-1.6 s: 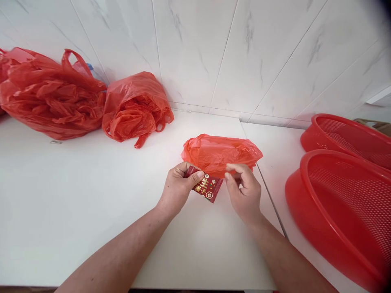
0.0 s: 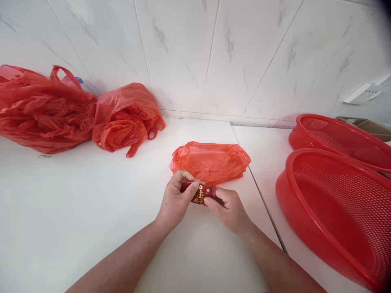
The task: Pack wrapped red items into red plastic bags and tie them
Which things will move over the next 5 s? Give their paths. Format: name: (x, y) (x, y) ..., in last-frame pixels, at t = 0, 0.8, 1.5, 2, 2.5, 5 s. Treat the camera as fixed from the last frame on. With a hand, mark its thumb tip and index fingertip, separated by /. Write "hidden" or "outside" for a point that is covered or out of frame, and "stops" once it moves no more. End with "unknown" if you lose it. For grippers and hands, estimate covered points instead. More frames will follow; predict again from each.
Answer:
dark red packet with gold lettering: (199, 193) (208, 194) (209, 186) (207, 189) (229, 157) (206, 161)
left hand: (200, 183)/(194, 181) (202, 184)/(201, 195) (210, 192)/(206, 191) (210, 192)/(208, 193) (184, 171)/(179, 157) (179, 167)/(170, 156)
right hand: (207, 199)/(206, 204) (221, 186)/(229, 200) (214, 191)/(214, 196) (212, 196)/(208, 202) (235, 156)/(233, 163) unknown

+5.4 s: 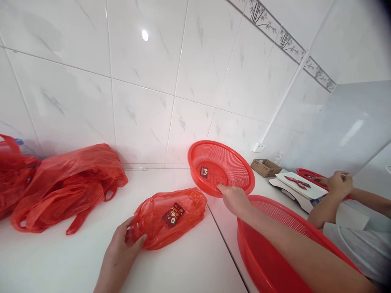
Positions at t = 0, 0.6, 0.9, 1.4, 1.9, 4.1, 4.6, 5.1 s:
dark red packet with white label: (204, 172) (204, 172) (204, 172) (204, 172) (204, 172) (204, 172) (204, 172) (167, 239)
open red plastic bag: (169, 218) (162, 227) (166, 226) (167, 224) (167, 223) (171, 221) (171, 221) (167, 224)
red plastic colander: (221, 169) (199, 171) (193, 160) (194, 147) (200, 149) (254, 177) stops
left hand: (144, 232)/(134, 218) (144, 235)/(136, 218) (144, 236)/(137, 217) (143, 237)/(137, 218) (144, 236)/(137, 218) (144, 237)/(138, 217) (135, 238)/(133, 217) (158, 247)/(168, 225)
right hand: (223, 195)/(220, 197) (221, 204)/(215, 208) (216, 196)/(211, 196) (218, 188)/(208, 185) (223, 187)/(216, 185) (263, 258)/(248, 238) (181, 237)/(179, 242) (178, 236)/(177, 231)

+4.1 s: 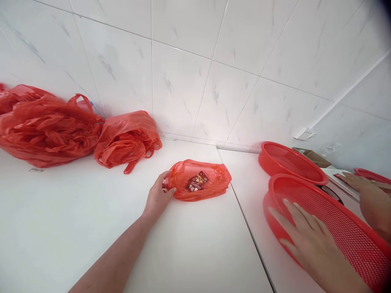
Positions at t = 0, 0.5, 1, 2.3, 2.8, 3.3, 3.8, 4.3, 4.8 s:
dark red packet with gold lettering: (200, 179) (200, 179) (200, 179) (200, 179) (200, 179) (200, 179) (192, 185) (199, 187) (188, 189)
dark red packet with white label: (194, 186) (194, 186) (195, 191) (191, 192) (199, 192) (188, 183) (176, 179) (179, 184) (179, 184)
left hand: (175, 187)/(170, 172) (169, 186)/(167, 171) (185, 198)/(194, 184) (191, 200)/(189, 181) (194, 197)/(193, 195) (179, 187)/(180, 188) (172, 183)/(170, 180) (190, 193)/(185, 177) (185, 188)/(182, 188)
right hand: (284, 232)/(270, 213) (203, 196)/(201, 199) (201, 195)/(200, 191) (194, 202)/(195, 195) (202, 193)/(202, 197) (203, 183)/(200, 180) (194, 189)/(194, 174) (203, 192)/(202, 181) (195, 199)/(196, 181)

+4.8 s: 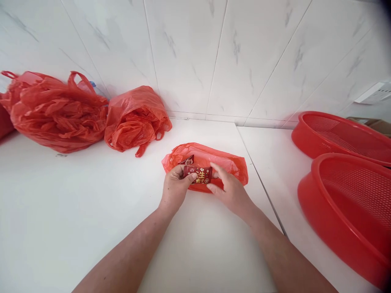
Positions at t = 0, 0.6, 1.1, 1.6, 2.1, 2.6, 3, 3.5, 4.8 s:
dark red packet with gold lettering: (199, 175) (201, 178) (206, 183) (207, 184) (209, 184) (210, 181) (207, 177) (207, 188) (210, 177)
left hand: (197, 172)/(194, 171) (199, 176)/(198, 173) (205, 179)/(203, 178) (209, 183)/(204, 181) (203, 174)/(205, 174) (211, 183)/(208, 178) (210, 182)/(204, 176) (210, 184)/(207, 183) (211, 184)/(206, 176)
right hand: (209, 184)/(211, 163) (219, 186)/(217, 179) (211, 186)/(208, 182) (210, 187)/(209, 182) (214, 180)/(218, 186) (218, 176)/(218, 182) (213, 181)/(214, 187) (212, 182)/(214, 187) (218, 176)/(216, 180)

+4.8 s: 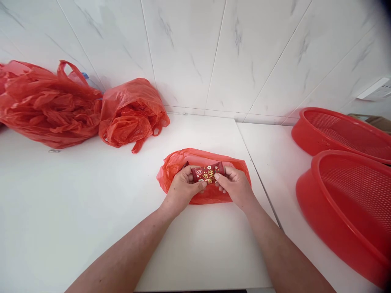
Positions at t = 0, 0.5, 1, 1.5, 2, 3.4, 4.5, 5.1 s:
dark red packet with gold lettering: (208, 174) (216, 177) (212, 170) (216, 166) (216, 166) (215, 165) (226, 166) (227, 168)
dark red packet with white label: (186, 165) (184, 168) (182, 170) (205, 179) (206, 178) (198, 166) stops
open red plastic bag: (204, 174) (204, 174) (204, 174) (204, 174) (204, 174) (200, 177) (211, 175) (215, 175)
left hand: (209, 181)/(204, 173) (191, 173)/(196, 164) (182, 173)/(186, 164) (204, 182)/(207, 163) (201, 174)/(202, 175) (220, 213)/(231, 214) (221, 187)/(230, 171) (222, 175)/(223, 170)
right hand: (216, 173)/(214, 177) (219, 169)/(221, 175) (220, 170)/(217, 161) (218, 174)/(215, 176) (214, 175)/(217, 185) (226, 168)/(222, 157) (265, 162)/(262, 161) (274, 157)/(271, 152)

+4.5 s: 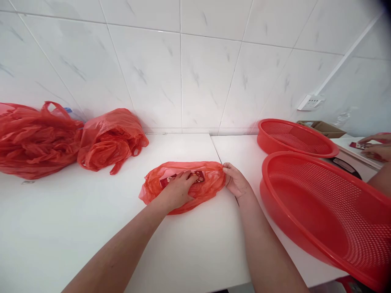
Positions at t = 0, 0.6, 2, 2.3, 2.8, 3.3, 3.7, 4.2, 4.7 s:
dark red packet with gold lettering: (197, 177) (199, 178) (195, 179) (194, 178) (186, 182) (181, 185) (181, 189) (184, 181) (188, 185)
left hand: (193, 196)/(201, 181) (194, 185)/(195, 180) (176, 214)/(184, 220) (178, 202)/(183, 189) (181, 184)/(182, 183) (179, 183)/(179, 179) (178, 184)/(176, 188) (182, 186)/(177, 174) (173, 185)/(176, 173)
right hand: (225, 169)/(225, 169) (230, 163)/(230, 160) (200, 180)/(200, 181) (200, 179)/(198, 179) (191, 181)/(191, 173) (187, 186)/(188, 192) (185, 188)/(189, 194) (189, 182)/(191, 189) (190, 186)/(192, 186)

